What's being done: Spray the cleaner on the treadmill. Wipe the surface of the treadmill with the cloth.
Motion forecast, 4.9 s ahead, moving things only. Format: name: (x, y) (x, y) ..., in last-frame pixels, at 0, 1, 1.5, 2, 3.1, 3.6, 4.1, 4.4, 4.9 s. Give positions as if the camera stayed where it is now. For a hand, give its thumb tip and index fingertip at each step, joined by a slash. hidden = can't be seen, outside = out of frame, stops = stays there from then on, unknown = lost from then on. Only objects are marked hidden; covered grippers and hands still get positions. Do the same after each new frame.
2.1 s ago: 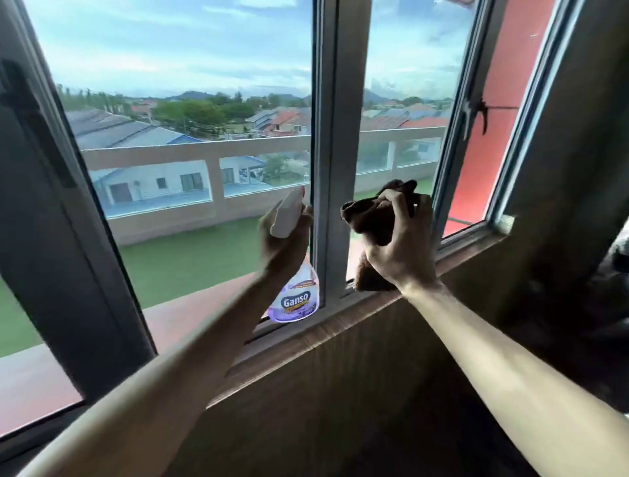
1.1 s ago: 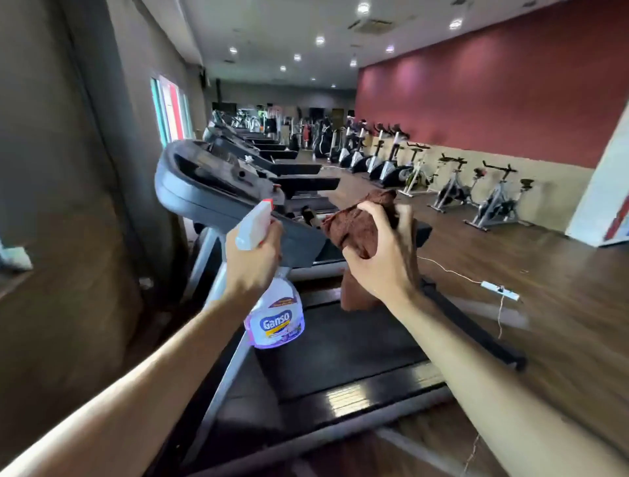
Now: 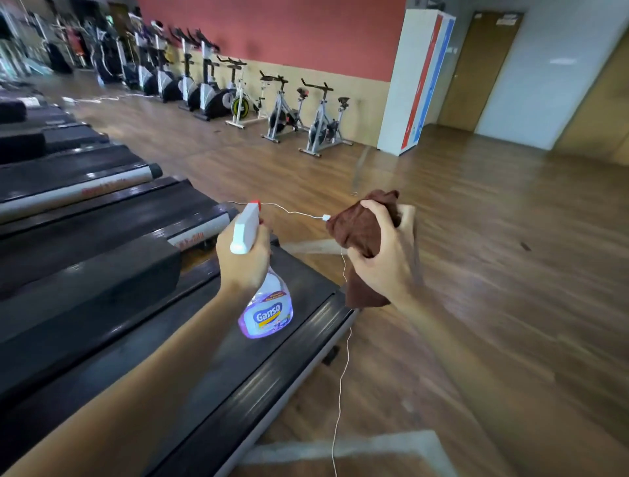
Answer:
purple Ganso spray bottle: (260, 287) (259, 214) (258, 253) (278, 289) hidden hidden outside outside outside
brown cloth: (367, 243) (300, 196) (288, 231) (298, 268) (181, 379) (166, 421) (154, 438) (161, 424) (158, 418)
left hand: (260, 228)/(258, 240) (251, 191)/(250, 196) (249, 241)/(249, 243) (277, 276)/(276, 279) unknown
right hand: (356, 247)/(365, 203) (296, 200)/(294, 178) (287, 235)/(281, 220) (296, 272)/(292, 259) (178, 385)/(164, 373) (165, 429)/(146, 418) (151, 449)/(131, 434) (158, 434)/(140, 420) (152, 431)/(135, 411)

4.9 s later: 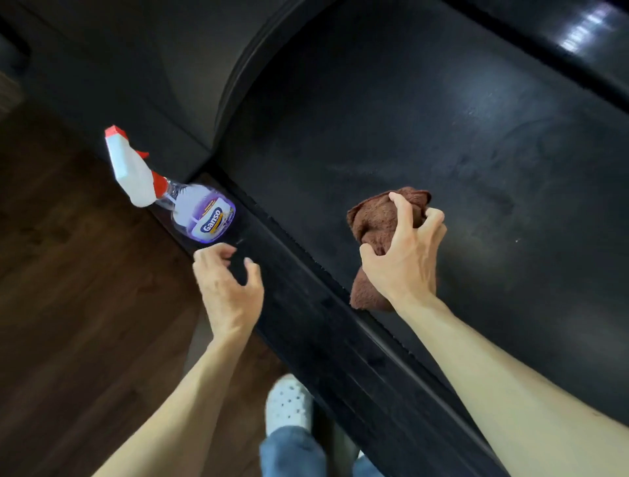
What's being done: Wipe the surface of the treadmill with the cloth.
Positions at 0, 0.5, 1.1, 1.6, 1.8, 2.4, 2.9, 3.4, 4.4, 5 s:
brown cloth: (385, 244) (382, 223) (385, 194) (393, 181) (356, 242) (393, 244) (389, 236) (394, 239) (397, 237) (412, 210)
left hand: (246, 261)/(231, 253) (280, 220)/(275, 187) (273, 222)/(275, 188) stops
right hand: (360, 240)/(398, 190) (345, 212)/(365, 183) (355, 180)/(376, 156) (359, 169)/(380, 145) (323, 237)/(336, 206) (361, 233)/(380, 206) (357, 226)/(376, 198) (361, 231)/(377, 202) (365, 228)/(383, 199) (383, 192)/(409, 172)

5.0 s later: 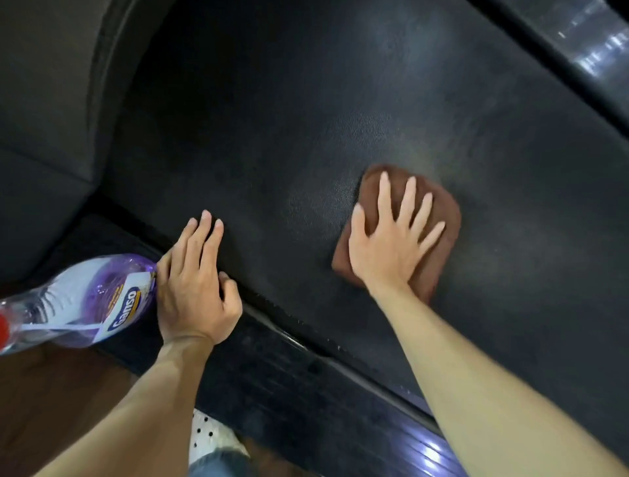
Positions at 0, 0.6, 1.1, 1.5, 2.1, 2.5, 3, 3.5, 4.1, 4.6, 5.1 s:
brown cloth: (397, 232) (310, 234) (297, 226) (279, 220) (290, 171) (297, 188) (288, 169) (275, 178) (197, 168) (195, 190) (260, 191)
left hand: (222, 280)/(214, 223) (221, 277)/(214, 222) (225, 273)/(215, 223) (233, 267)/(206, 214) (328, 186)/(333, 131) (332, 202)/(336, 154) (325, 177)/(316, 131) (317, 181)/(293, 138) (243, 163)/(205, 123) (241, 186)/(197, 150) (300, 205)/(282, 155)
right hand: (359, 210)/(384, 180) (305, 219)/(311, 178) (315, 231)/(335, 190) (382, 215)/(398, 185) (375, 219)/(396, 185) stops

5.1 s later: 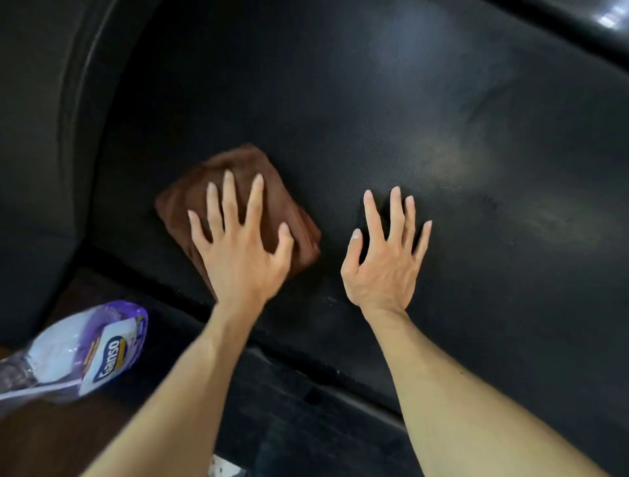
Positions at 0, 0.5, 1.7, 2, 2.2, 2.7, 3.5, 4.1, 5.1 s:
brown cloth: (239, 220) (250, 249) (380, 227) (367, 295) (393, 215) (389, 212) (381, 264) (401, 223) (423, 37)
left hand: (280, 229)/(253, 182) (240, 266)/(219, 221) (238, 225)/(221, 181) (237, 224)/(222, 181) (240, 227)/(223, 183) (238, 227)/(221, 183) (238, 226)/(220, 183) (255, 168)/(228, 123) (258, 127)/(227, 82)
right hand: (362, 231)/(379, 192) (363, 227)/(382, 188) (342, 225)/(380, 182) (317, 310)/(330, 254) (342, 209)/(374, 167) (337, 209)/(367, 166) (338, 265)/(349, 219) (356, 209)/(385, 173) (379, 14)/outside

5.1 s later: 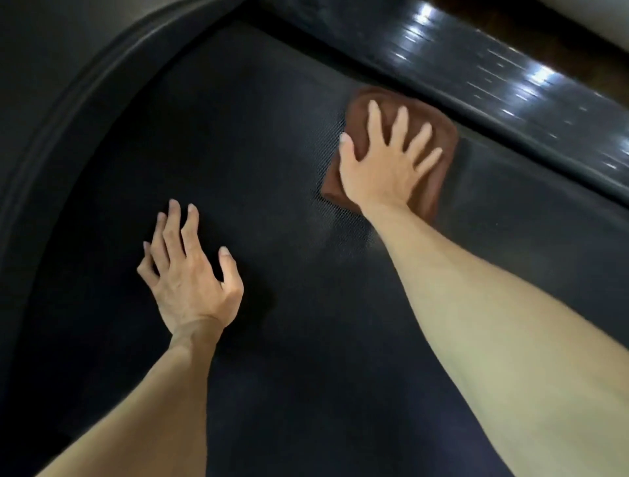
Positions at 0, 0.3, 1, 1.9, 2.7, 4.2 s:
brown cloth: (389, 154) (388, 236) (376, 155) (399, 160) (377, 250) (370, 216)
right hand: (345, 138)/(374, 110) (342, 233)/(359, 188) (328, 145)/(356, 110) (350, 151)/(380, 116) (331, 264)/(337, 211) (326, 227)/(330, 177)

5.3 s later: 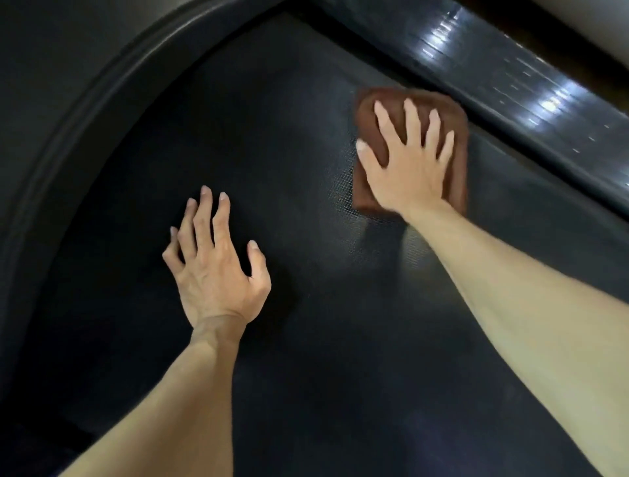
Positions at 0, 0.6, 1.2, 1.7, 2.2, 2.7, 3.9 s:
brown cloth: (411, 153) (347, 155) (352, 146) (314, 145) (320, 136) (280, 179) (195, 190)
left hand: (250, 245)/(217, 198) (255, 244)/(217, 199) (383, 168)/(400, 125) (354, 162)/(362, 114) (360, 158)/(372, 112) (323, 199)/(331, 146) (250, 199)/(229, 150)
right hand: (363, 142)/(382, 105) (407, 226)/(451, 205) (399, 222)/(447, 195) stops

